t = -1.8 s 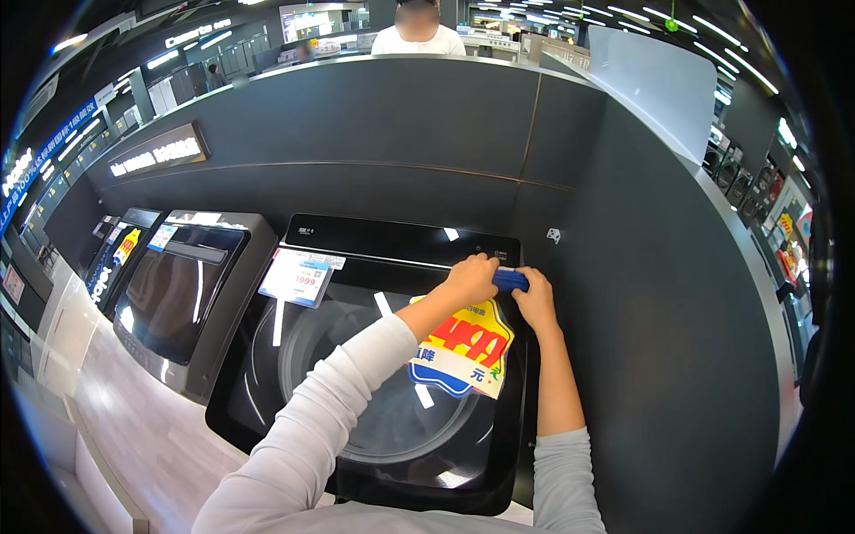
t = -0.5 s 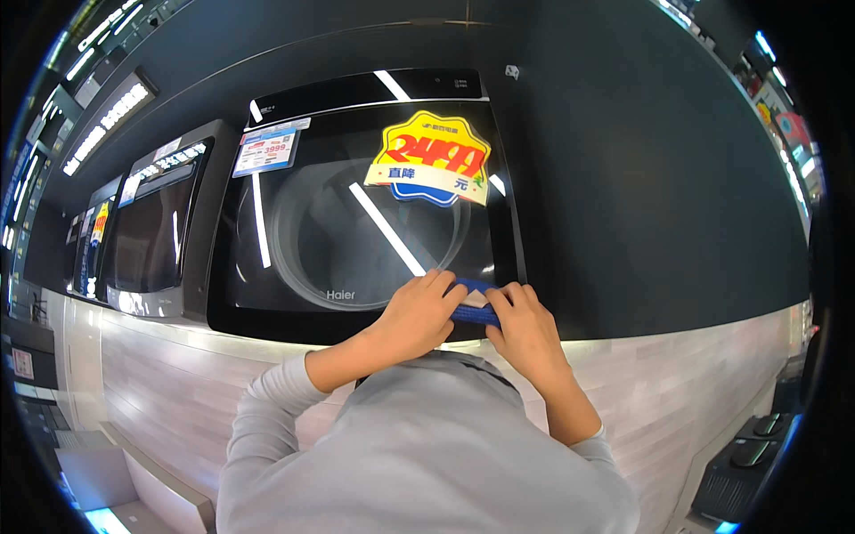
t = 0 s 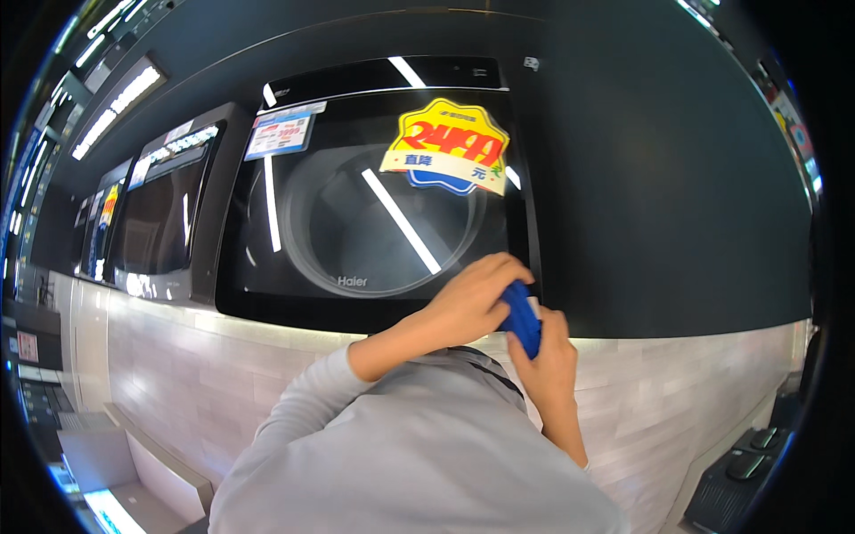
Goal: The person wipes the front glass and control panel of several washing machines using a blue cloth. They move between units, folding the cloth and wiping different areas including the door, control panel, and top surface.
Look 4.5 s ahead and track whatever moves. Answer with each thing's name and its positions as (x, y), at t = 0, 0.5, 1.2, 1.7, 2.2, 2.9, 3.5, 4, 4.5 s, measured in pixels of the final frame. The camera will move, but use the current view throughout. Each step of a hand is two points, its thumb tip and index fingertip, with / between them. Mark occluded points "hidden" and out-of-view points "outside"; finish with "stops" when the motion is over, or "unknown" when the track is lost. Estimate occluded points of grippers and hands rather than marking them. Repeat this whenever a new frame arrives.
blue folded cloth: (522, 318) (493, 309) (268, 301) (208, 282) (305, 158) (354, 145) (350, 147) (342, 147) (348, 145)
left hand: (497, 303)/(523, 281) (481, 293)/(502, 280) (254, 299)/(264, 276) (193, 280)/(184, 247) (276, 137)/(279, 135) (341, 169)/(327, 142) (347, 171)/(331, 143) (341, 173)/(329, 147) (336, 164)/(319, 142)
right hand: (510, 337)/(533, 308) (473, 325)/(502, 297) (267, 323)/(280, 289) (214, 288)/(221, 273) (318, 157)/(321, 147) (356, 161)/(353, 143) (345, 169)/(348, 135) (340, 146)/(349, 135) (374, 134)/(374, 125)

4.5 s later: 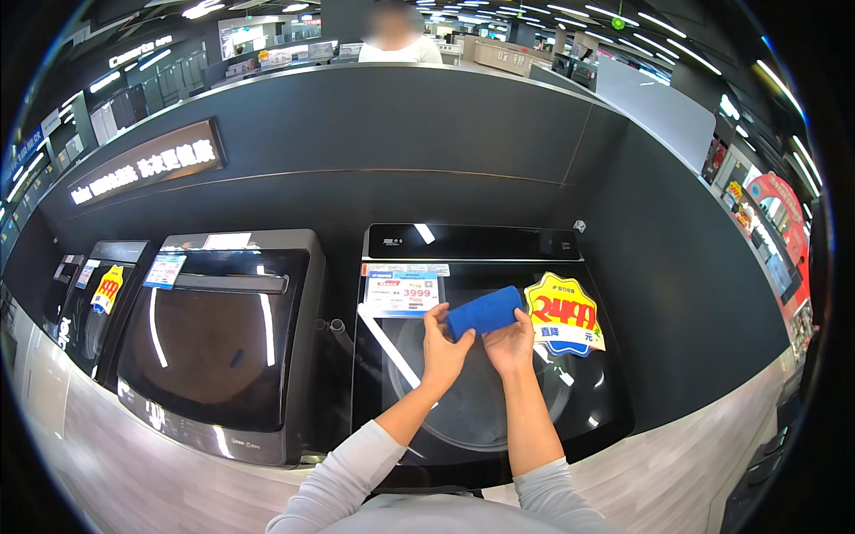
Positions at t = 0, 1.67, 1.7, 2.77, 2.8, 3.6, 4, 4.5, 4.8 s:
blue folded cloth: (484, 314) (374, 367) (365, 374) (252, 433) (250, 433) (251, 419) (242, 393) (269, 317) (277, 283)
left hand: (472, 331)/(446, 306) (365, 375)/(354, 371) (354, 381)/(344, 377) (243, 430)/(229, 421) (242, 430)/(228, 420) (246, 437)/(232, 406) (229, 400)/(224, 377) (249, 327)/(247, 306) (259, 292)/(257, 274)
right hand: (518, 308)/(502, 296) (409, 365)/(396, 345) (400, 375)/(389, 353) (264, 437)/(273, 423) (262, 436)/(272, 422) (257, 417)/(273, 408) (256, 415)/(259, 375) (291, 330)/(286, 305) (294, 294)/(291, 270)

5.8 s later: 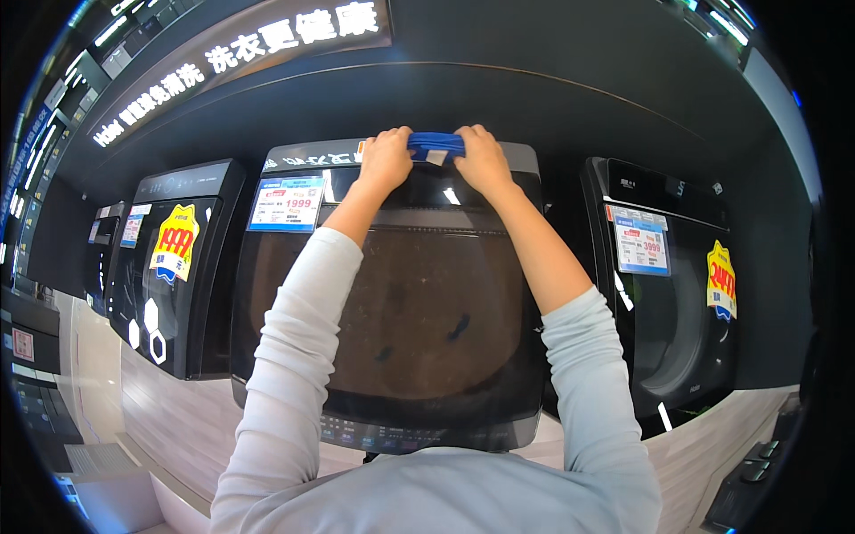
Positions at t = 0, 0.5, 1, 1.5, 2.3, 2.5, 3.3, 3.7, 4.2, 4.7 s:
blue folded cloth: (436, 146) (414, 189) (413, 271) (476, 408) (508, 240) (502, 199) (477, 156) (466, 207) (412, 373) (413, 408)
left hand: (409, 150)/(408, 136) (385, 197)/(386, 180) (388, 282)/(386, 261) (446, 423)/(445, 404) (482, 247)/(484, 222) (479, 209)/(478, 183) (455, 165)/(453, 142) (438, 219)/(443, 192) (380, 381)/(396, 347) (379, 398)/(398, 382)
right hand: (459, 158)/(458, 136) (444, 202)/(438, 177) (447, 285)/(444, 258) (497, 422)/(500, 400) (528, 254)/(533, 228) (522, 211)/(527, 185) (499, 169)/(501, 147) (491, 220)/(493, 197) (440, 387)/(443, 372) (427, 430)/(438, 403)

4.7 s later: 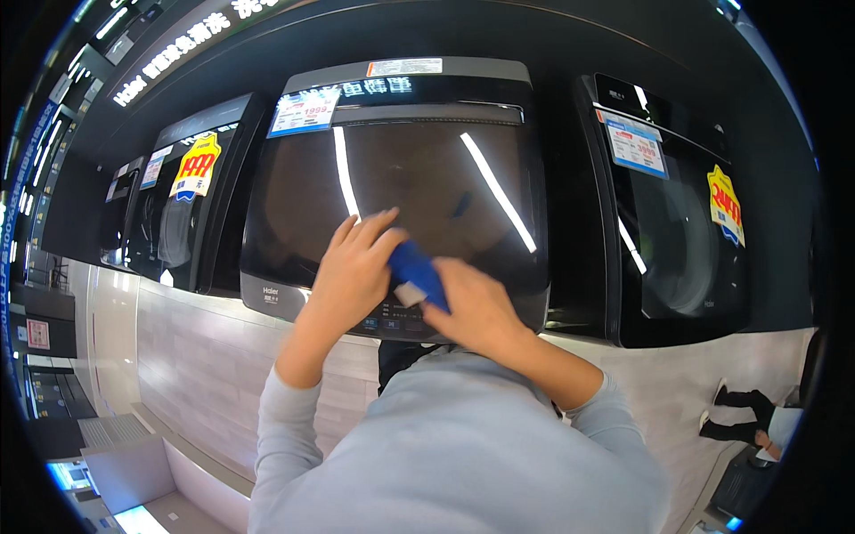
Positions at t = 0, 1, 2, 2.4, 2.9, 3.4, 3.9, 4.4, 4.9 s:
blue folded cloth: (415, 274) (338, 147) (295, 208) (449, 215) (570, 253) (430, 247) (258, 252) (245, 290) (341, 300)
left hand: (381, 262)/(399, 241) (334, 146)/(344, 135) (290, 194)/(302, 184) (447, 197)/(467, 186) (560, 236)/(579, 232) (426, 241)/(445, 227) (259, 248)/(259, 233) (241, 275)/(244, 266) (333, 285)/(345, 274)
right hand: (430, 303)/(441, 271) (321, 172)/(348, 155) (289, 216)/(312, 201) (438, 218)/(470, 207) (554, 262)/(581, 262) (410, 261)/(445, 252) (249, 270)/(264, 240) (241, 302)/(257, 271) (328, 312)/(357, 282)

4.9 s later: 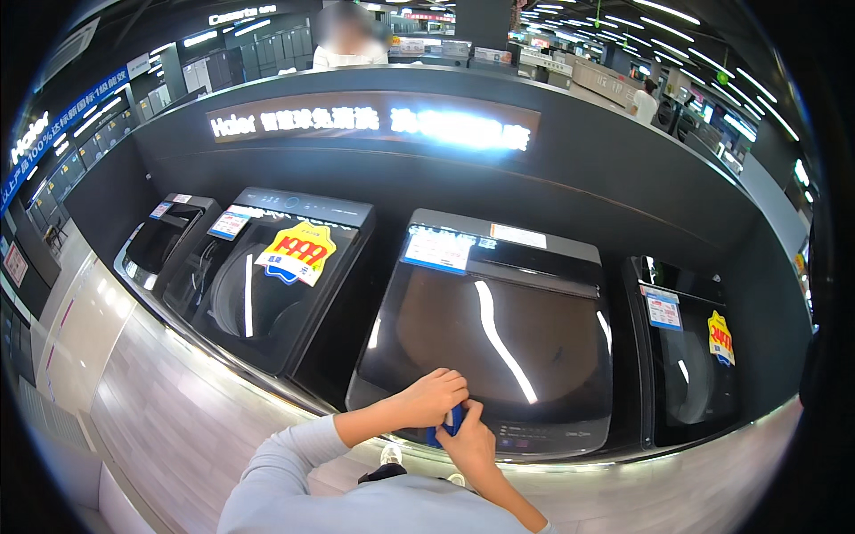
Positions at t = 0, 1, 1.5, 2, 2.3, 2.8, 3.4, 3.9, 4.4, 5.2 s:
blue folded cloth: (450, 421) (602, 446) (512, 445) (370, 415) (293, 410) (248, 383) (278, 359) (274, 356) (218, 333) (177, 273)
left hand: (445, 407)/(460, 400) (604, 442)/(609, 437) (507, 448)/(514, 441) (363, 418)/(367, 407) (277, 414)/(280, 395) (216, 365)/(235, 366) (276, 375)/(267, 356) (275, 371)/(262, 353) (220, 338)/(213, 330) (175, 285)/(173, 267)
right hand: (437, 429)/(467, 407) (584, 455)/(604, 452) (492, 463)/(516, 451) (359, 435)/(379, 420) (299, 419)/(312, 400) (264, 361)/(266, 362) (300, 356)/(280, 330) (286, 349)/(276, 332) (225, 321)/(217, 311) (187, 274)/(181, 260)

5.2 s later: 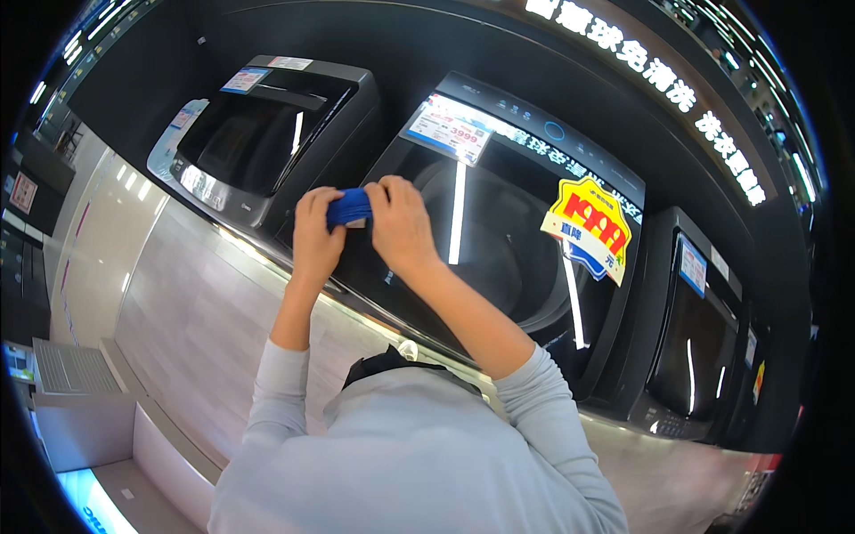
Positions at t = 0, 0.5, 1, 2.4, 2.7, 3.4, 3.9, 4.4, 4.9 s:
blue folded cloth: (350, 208) (373, 252) (397, 203) (420, 173) (423, 167) (403, 242) (456, 266) (520, 166) (549, 149)
left hand: (334, 226)/(338, 195) (344, 258)/(364, 233) (375, 196)/(371, 164) (403, 195)/(415, 164) (405, 187)/(419, 156) (364, 266)/(389, 245) (415, 284)/(449, 271) (492, 180)/(518, 173) (530, 157)/(545, 146)
right hand: (379, 214)/(372, 188) (398, 277)/(395, 245) (418, 216)/(435, 190) (409, 206)/(422, 173) (410, 198)/(427, 162) (422, 285)/(419, 258) (479, 310)/(480, 282) (543, 197)/(545, 183) (576, 173)/(575, 161)

